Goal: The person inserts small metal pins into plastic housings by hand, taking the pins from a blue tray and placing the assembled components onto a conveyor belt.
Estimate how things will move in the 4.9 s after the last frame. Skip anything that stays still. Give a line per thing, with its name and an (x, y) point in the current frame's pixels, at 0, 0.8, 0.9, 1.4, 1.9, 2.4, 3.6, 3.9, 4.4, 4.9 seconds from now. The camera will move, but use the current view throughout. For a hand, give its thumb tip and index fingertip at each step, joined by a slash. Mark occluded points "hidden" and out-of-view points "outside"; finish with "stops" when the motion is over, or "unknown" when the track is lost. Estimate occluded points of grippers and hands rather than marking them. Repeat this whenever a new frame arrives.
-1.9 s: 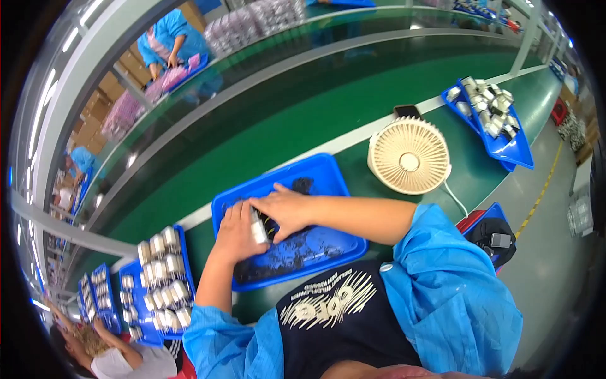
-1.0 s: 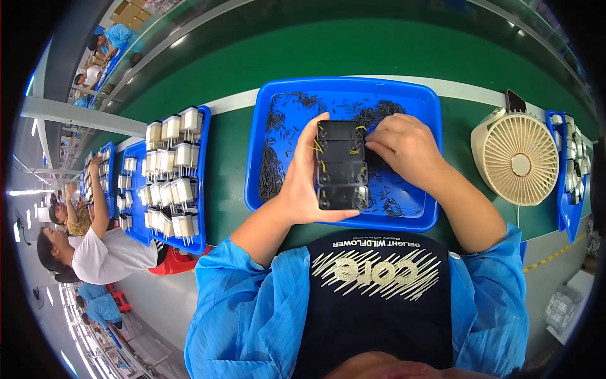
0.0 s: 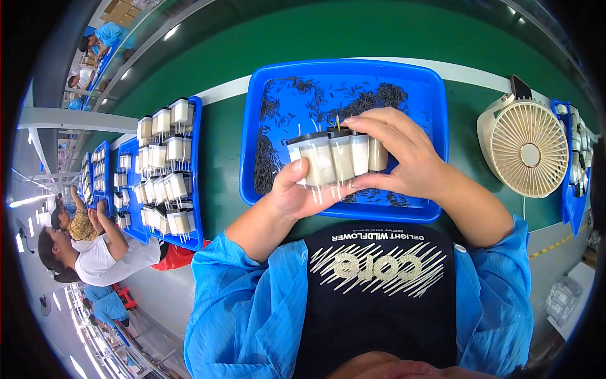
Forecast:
bunch of four white and black plug housings with yellow wires: (337, 157) (327, 158) (320, 154) (325, 151) (348, 167) (360, 183) (370, 199) stops
left hand: (293, 156)/(360, 129) (332, 215)/(323, 97) (330, 215)/(309, 96) (340, 208)/(305, 101) (366, 221)/(317, 105) (370, 234)/(330, 122) (377, 232)/(341, 130) (379, 231)/(342, 130) (379, 228)/(351, 137) (376, 233)/(352, 135)
right hand: (357, 183)/(348, 122) (386, 111)/(381, 106) (386, 125)/(385, 116) (360, 147)/(364, 144) (396, 135)/(391, 127) (396, 167)/(404, 165) (413, 146)/(412, 136) (412, 148)/(412, 136) (410, 150)/(409, 138) (402, 151)/(402, 148)

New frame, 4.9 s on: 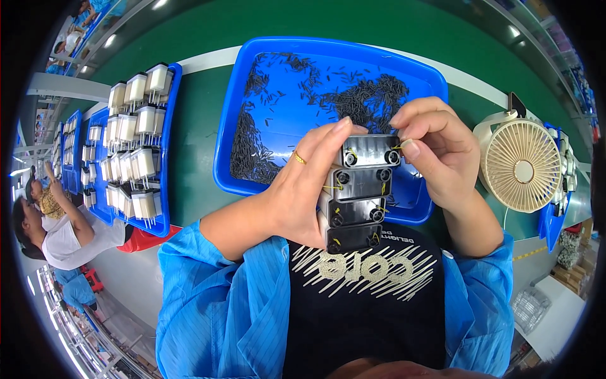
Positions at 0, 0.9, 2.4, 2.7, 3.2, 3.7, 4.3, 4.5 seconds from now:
bunch of four white and black plug housings with yellow wires: (360, 192) (360, 189) (354, 180) (354, 186) (348, 171) (324, 151) (348, 180) (364, 184)
left hand: (359, 228)/(350, 118) (360, 227)/(350, 115) (355, 226)/(342, 110) (357, 229)/(345, 115) (354, 228)/(325, 105) (336, 203)/(301, 88) (343, 235)/(352, 122) (355, 233)/(371, 116)
right hand: (401, 144)/(402, 140) (400, 141)/(404, 138) (399, 148)/(403, 136) (407, 149)/(416, 143) (382, 142)/(383, 128) (361, 132)/(362, 129) (366, 134)/(365, 128) (388, 124)/(383, 125)

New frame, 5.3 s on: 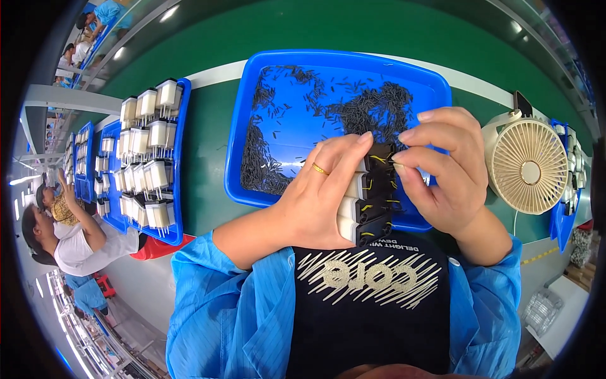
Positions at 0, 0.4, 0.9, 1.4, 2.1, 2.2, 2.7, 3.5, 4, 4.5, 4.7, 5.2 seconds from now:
bunch of four white and black plug housings with yellow wires: (367, 194) (368, 196) (369, 188) (368, 192) (370, 195) (370, 196) (373, 201) (361, 184) (353, 173) (360, 171) (332, 165) (344, 169)
left hand: (370, 220)/(370, 133) (369, 219)/(376, 136) (353, 193)/(384, 148) (361, 205)/(379, 144) (362, 205)/(383, 150) (363, 207)/(382, 149) (368, 211)/(385, 149) unknown
right hand: (398, 163)/(406, 156) (400, 163)/(404, 157) (404, 167)/(405, 154) (393, 163)/(399, 157) (383, 168)/(389, 161) (381, 170)/(388, 160) (390, 163)/(399, 157) (423, 116)/(422, 114) (418, 111)/(420, 112) (420, 118)/(416, 110) (378, 170)/(383, 163) (391, 154)/(389, 145)

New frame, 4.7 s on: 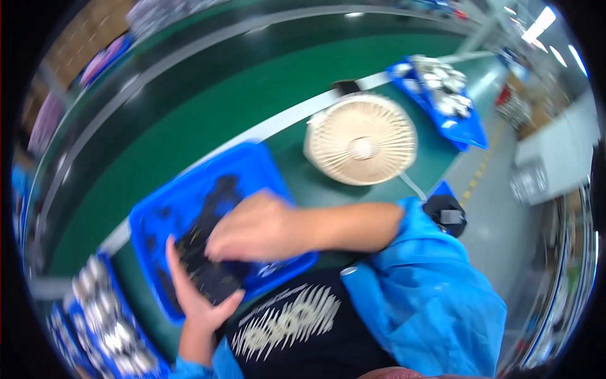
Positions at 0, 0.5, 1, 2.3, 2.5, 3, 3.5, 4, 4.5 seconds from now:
bunch of four white and black plug housings with yellow wires: (207, 267) (213, 266) (222, 265) (224, 263) (223, 264) (227, 265) (226, 264) (231, 265) (239, 267)
left hand: (242, 294)/(170, 235) (249, 291)/(170, 235) (258, 293)/(179, 232) (259, 290)/(180, 232) (259, 291)/(179, 232) (261, 285)/(178, 233) (261, 292)/(183, 233) (261, 291)/(189, 232) (266, 294)/(199, 233)
right hand: (222, 258)/(220, 252) (227, 240)/(220, 237) (224, 229)/(218, 228) (231, 249)/(219, 243) (233, 244)/(224, 234) (239, 243)/(234, 241) (235, 248)/(229, 240) (242, 248)/(241, 243) (249, 248)/(248, 235)

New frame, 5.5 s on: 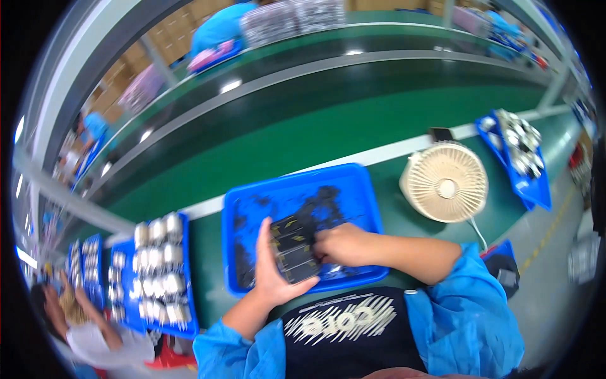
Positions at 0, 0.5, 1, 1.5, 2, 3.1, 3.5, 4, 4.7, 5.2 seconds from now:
bunch of four white and black plug housings with yellow wires: (294, 249) (306, 266) (311, 267) (317, 262) (319, 265) (323, 267) (322, 267) (316, 259) stops
left hand: (317, 281)/(266, 221) (318, 299)/(283, 225) (320, 301)/(298, 230) (332, 299)/(303, 221) (333, 299)/(305, 223) (335, 297)/(310, 225) (335, 298)/(310, 225) (332, 289)/(297, 221) (332, 287)/(298, 222) (332, 278)/(299, 222)
right hand: (326, 261)/(323, 255) (318, 232)/(318, 230) (311, 232)/(311, 227) (326, 217)/(326, 213) (325, 221)/(323, 220) (319, 240)/(318, 237) (321, 244)/(321, 241) (320, 247)/(320, 242) (321, 251)/(320, 245) (320, 255)/(323, 247)

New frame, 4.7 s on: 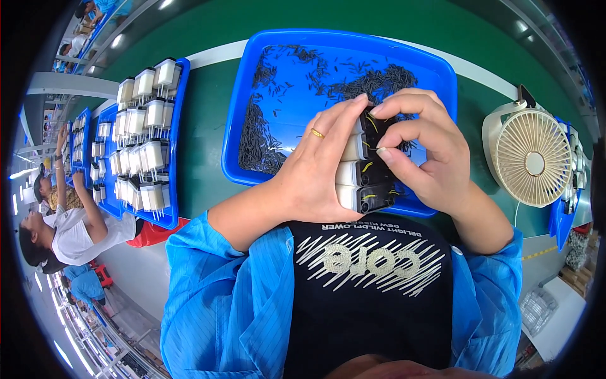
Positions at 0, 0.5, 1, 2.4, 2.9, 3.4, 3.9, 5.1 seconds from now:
bunch of four white and black plug housings with yellow wires: (367, 160) (368, 159) (371, 165) (377, 164) (362, 158) (365, 163) (357, 147) (355, 145)
left hand: (366, 203)/(362, 98) (370, 191)/(365, 98) (369, 191)/(377, 108) (365, 221)/(378, 104) (361, 217)/(361, 92) (364, 217)/(360, 90) (368, 206)/(336, 82) (366, 201)/(333, 78)
right hand: (381, 154)/(387, 145) (377, 158)/(385, 149) (375, 160)/(389, 145) (399, 117)/(400, 112) (406, 108)/(407, 105) (400, 147)/(406, 139) (399, 153)/(407, 143) (392, 156)/(397, 142)

